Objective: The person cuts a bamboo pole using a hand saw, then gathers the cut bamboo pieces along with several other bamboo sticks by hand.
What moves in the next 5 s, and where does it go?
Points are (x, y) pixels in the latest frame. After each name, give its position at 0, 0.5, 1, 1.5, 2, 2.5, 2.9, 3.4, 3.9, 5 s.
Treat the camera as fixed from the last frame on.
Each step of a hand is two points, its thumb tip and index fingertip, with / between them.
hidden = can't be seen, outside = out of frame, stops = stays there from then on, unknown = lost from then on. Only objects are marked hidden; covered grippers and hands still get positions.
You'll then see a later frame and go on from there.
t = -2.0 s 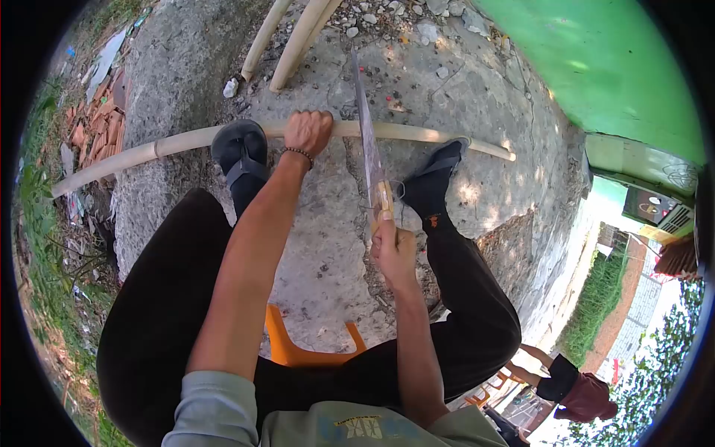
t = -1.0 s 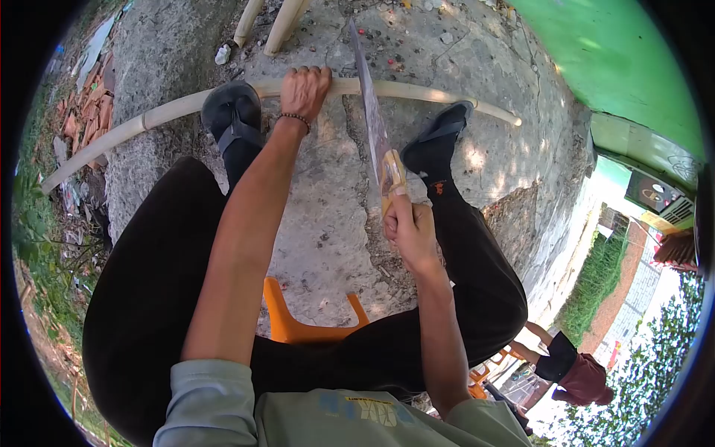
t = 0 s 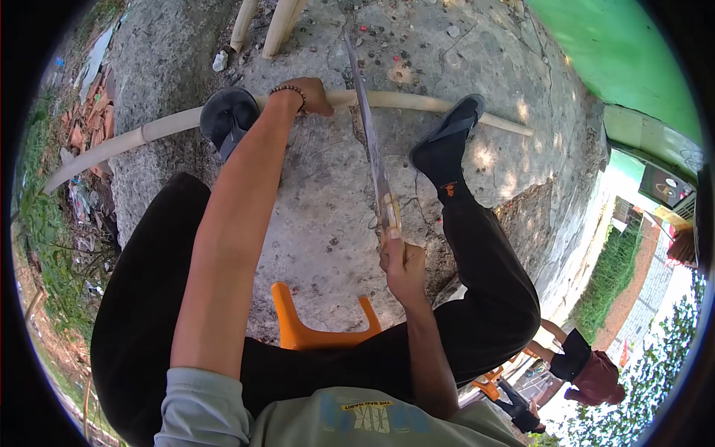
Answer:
hand saw with yellow handle: (377, 168) (369, 123) (371, 136) (371, 157) (438, 342) (458, 332) (458, 317) (450, 303) (444, 291) (420, 272)
long bamboo pole: (306, 98) (307, 99) (308, 97) (311, 97) (318, 104) (323, 120) stops
left hand: (327, 112)/(310, 105) (325, 110)/(315, 94) (323, 108)/(313, 92) (325, 108)/(313, 98) (303, 137)/(308, 92) (265, 251)/(275, 219) (330, 317)/(322, 301) (332, 300)/(320, 278) (340, 311)/(330, 285) (334, 316)/(325, 298)
right hand: (385, 220)/(383, 256) (384, 186)/(382, 222) (389, 191)/(386, 228) (381, 219)/(380, 253) (449, 376)/(446, 385) (452, 360)/(460, 348) (478, 326)/(472, 326) (490, 308)/(478, 314) (487, 296)/(477, 303) (434, 301)/(426, 299)

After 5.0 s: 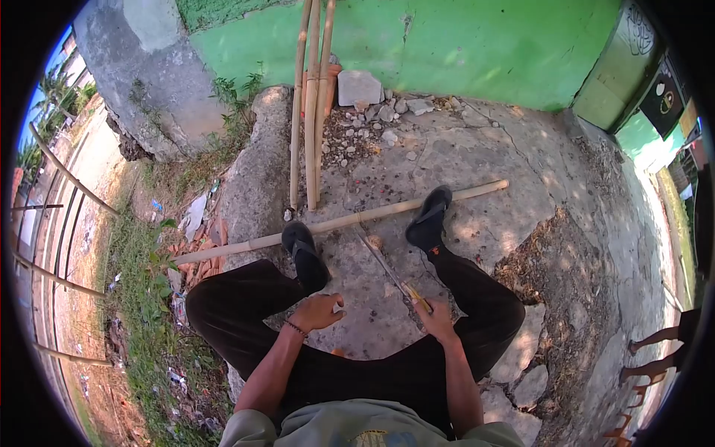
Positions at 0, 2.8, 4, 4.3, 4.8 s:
hand saw with yellow handle: (397, 280) (395, 291) (375, 229) (379, 224) (374, 239)
left hand: (343, 311)/(339, 302) (335, 313)/(333, 303) (340, 225)/(341, 212) (344, 231)/(347, 218) (347, 232)/(347, 220)
right hand: (415, 299)/(419, 308) (400, 328)/(405, 321) (389, 257)/(393, 265) (398, 248)/(404, 247) (387, 269)/(393, 256)

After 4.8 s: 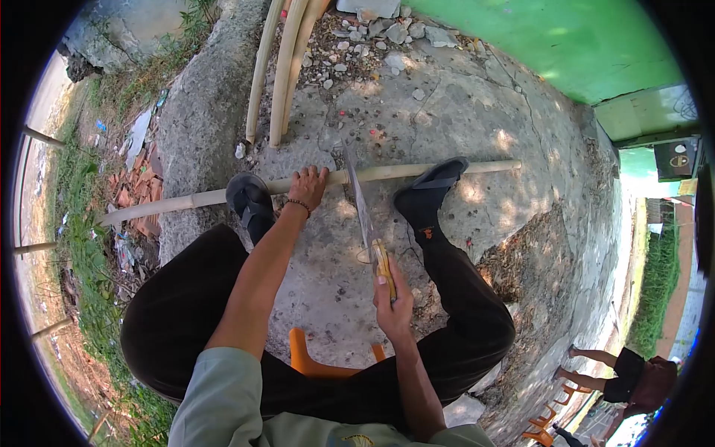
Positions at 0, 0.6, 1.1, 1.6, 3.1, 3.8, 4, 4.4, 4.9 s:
hand saw with yellow handle: (366, 226) (367, 233) (364, 223) (364, 226) (366, 232) (363, 227) (365, 231) (365, 234) (364, 211)
left hand: (319, 184)/(322, 168) (330, 185)/(324, 172) (334, 180)/(323, 170) (331, 179)/(324, 167) stops
right hand: (381, 277)/(389, 255) (380, 291)/(386, 270) (371, 271)/(377, 255) (381, 281)/(376, 275) (386, 291)/(385, 280) (373, 278)/(377, 264) (378, 280)/(382, 265) (382, 285)/(387, 269) (379, 268)/(381, 256)

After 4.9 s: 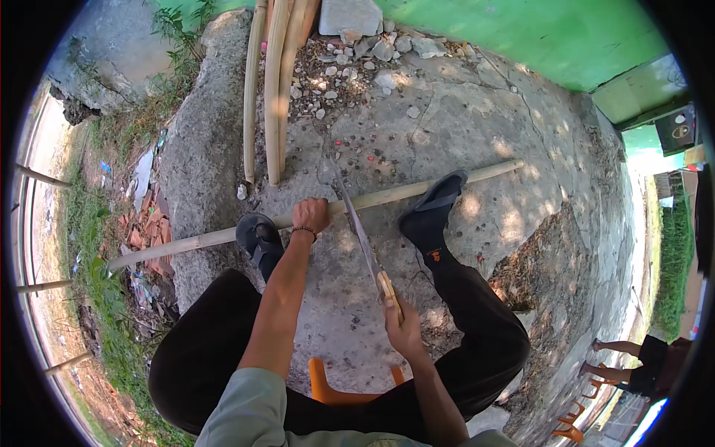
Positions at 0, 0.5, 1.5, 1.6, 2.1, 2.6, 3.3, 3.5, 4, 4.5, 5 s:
hand saw with yellow handle: (366, 246) (359, 228) (369, 252) (362, 235) (353, 224) (363, 240) (356, 226) (363, 251) (367, 254) (361, 254) (373, 266)
right hand: (387, 302)/(388, 288) (380, 281)/(382, 267) (392, 302)/(390, 294) (384, 287)/(383, 280) (374, 271)/(371, 262) (383, 288)/(382, 277) (376, 281)/(375, 272) (384, 302)/(381, 294) (389, 309)/(390, 294) (379, 299)/(382, 282) (398, 320)/(399, 304)

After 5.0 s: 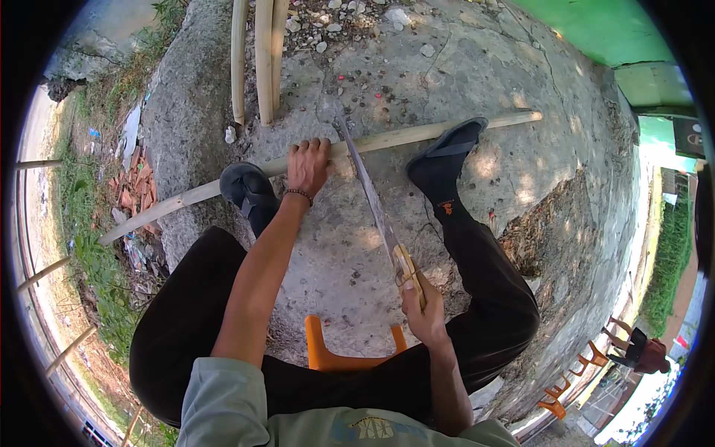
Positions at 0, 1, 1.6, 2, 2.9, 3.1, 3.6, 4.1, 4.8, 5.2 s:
hand saw with yellow handle: (380, 218) (370, 207) (354, 170) (353, 162) (459, 245) (445, 260) (412, 239) (506, 321) (462, 334) (500, 432)
long bamboo pole: (313, 155) (312, 155) (310, 153) (309, 154) (308, 169) (308, 167) (304, 168) (308, 175) (304, 177) (305, 203)
left hand: (335, 160)/(327, 147) (330, 142)/(320, 134) (329, 155)/(317, 146) (332, 157)/(320, 148) (321, 166)/(319, 156) (321, 163)/(318, 155) (328, 164)/(319, 153) (317, 167)/(316, 155) (319, 172)/(318, 159) (321, 205)/(326, 190)
right hand: (407, 284)/(407, 264) (388, 260)/(392, 238) (373, 233)/(380, 212) (373, 216)/(378, 198) (498, 343)/(493, 306) (491, 355)/(485, 316) (490, 377)/(477, 319) outside/(522, 406) outside/(506, 408) outside

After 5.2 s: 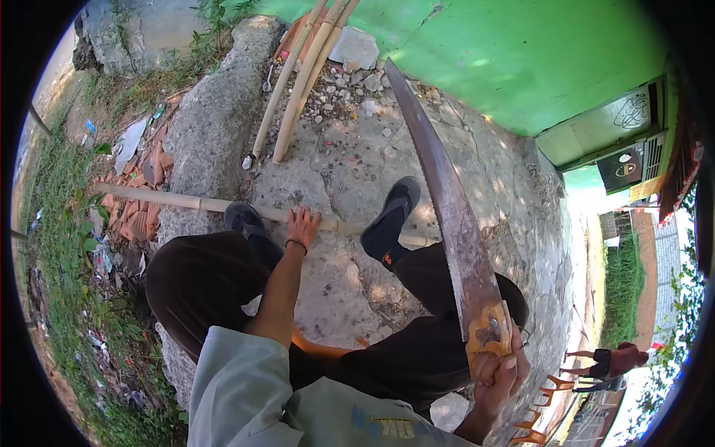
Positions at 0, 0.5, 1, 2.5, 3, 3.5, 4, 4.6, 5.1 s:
hand saw with yellow handle: (464, 246) (425, 224) (431, 224) (496, 276) (486, 281) (465, 242) (455, 263) (463, 262) (441, 256)
left hand: (312, 222)/(316, 211) (312, 229)/(314, 215) (312, 226)/(309, 221) (320, 234)/(320, 221) (301, 227)/(302, 206) (306, 227)/(309, 203) (304, 229)/(308, 203) (297, 227)/(300, 203) (310, 230)/(307, 208)
right hand: (511, 357)/(505, 321) (489, 312)/(474, 287) (483, 297)/(468, 281) (491, 328)/(489, 298) (481, 341)/(480, 315) (466, 304)/(455, 277) (457, 322)/(453, 291) (468, 315)/(459, 284) (442, 307)/(444, 276)

